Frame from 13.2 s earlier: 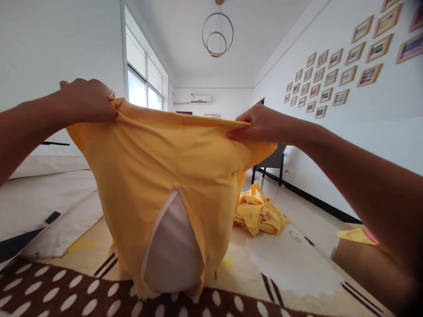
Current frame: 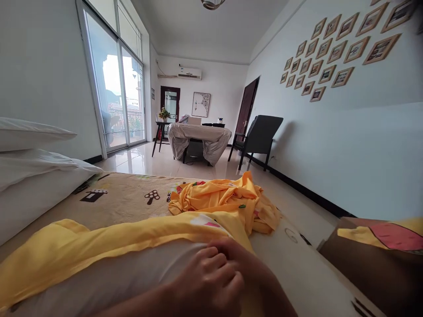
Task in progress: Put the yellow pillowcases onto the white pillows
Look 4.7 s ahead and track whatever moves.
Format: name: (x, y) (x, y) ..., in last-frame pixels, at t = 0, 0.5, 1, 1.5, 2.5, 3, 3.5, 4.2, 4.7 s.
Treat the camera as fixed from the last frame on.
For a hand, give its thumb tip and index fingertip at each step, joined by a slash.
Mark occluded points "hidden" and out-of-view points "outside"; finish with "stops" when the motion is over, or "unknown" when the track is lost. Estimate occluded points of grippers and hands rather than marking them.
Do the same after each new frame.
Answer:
yellow pillowcase: (129, 247) (132, 245) (133, 246) (124, 255) outside (152, 251) (148, 256) stops
white pillow: (132, 277) (136, 275) (137, 277) (123, 293) (122, 304) (144, 300) (159, 298) (154, 295) (150, 293)
left hand: (237, 279)/(235, 290) (231, 274)/(233, 264) (239, 297)/(231, 285) outside/(232, 312) outside unknown

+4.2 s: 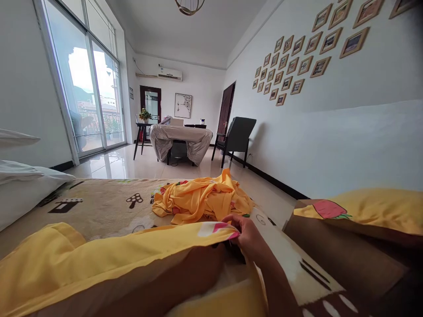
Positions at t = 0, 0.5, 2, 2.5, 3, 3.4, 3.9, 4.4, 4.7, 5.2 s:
white pillow: (137, 286) (134, 285) (127, 294) (132, 290) (130, 292) (130, 293) (128, 290) (138, 305) (139, 304) (131, 296)
right hand: (226, 236)/(220, 225) (239, 233)/(229, 225) (236, 230)/(231, 222) (228, 227)/(228, 218) (235, 234)/(228, 220) (226, 231)/(226, 223) (218, 233)/(222, 218) (229, 238)/(227, 220) (234, 239)/(227, 232) (229, 231)/(227, 227)

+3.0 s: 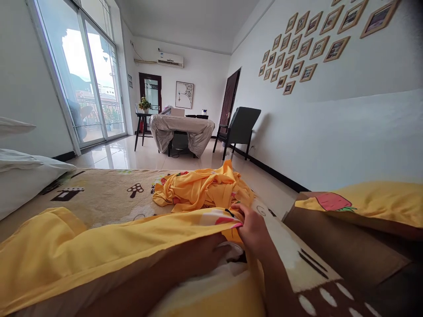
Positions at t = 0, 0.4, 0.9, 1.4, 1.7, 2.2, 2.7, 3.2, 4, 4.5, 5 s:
yellow pillowcase: (129, 244) (129, 245) (128, 243) (128, 249) (129, 248) (128, 247) (132, 246) (134, 243) (138, 241) stops
white pillow: (129, 277) (129, 279) (127, 275) (138, 289) (139, 288) (131, 281) (132, 277) (135, 274) stops
left hand: (230, 246)/(233, 246) (229, 249)/(239, 242) (227, 249)/(237, 239) (224, 242)/(232, 233) (223, 240)/(230, 237) (222, 238)/(227, 223) (228, 256)/(236, 257) (226, 250)/(237, 245) (227, 255)/(235, 254) (223, 254)/(235, 242) (229, 259)/(239, 253)
right hand: (236, 224)/(229, 210) (226, 221)/(227, 213) (218, 223)/(222, 209) (229, 228)/(228, 210) (235, 229)/(227, 222) (230, 221)/(227, 217) (232, 223)/(226, 214) (228, 220)/(226, 211) (228, 221)/(226, 211) (228, 222)/(226, 210) (226, 219)/(226, 209)

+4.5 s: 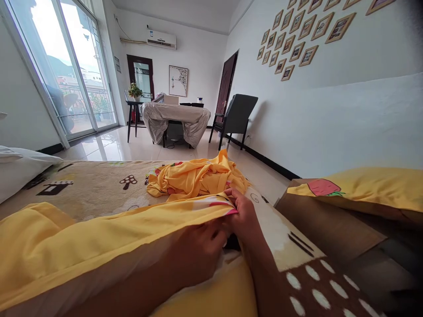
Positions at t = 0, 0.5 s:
left hand: (216, 242)/(228, 230) (221, 247)/(231, 241)

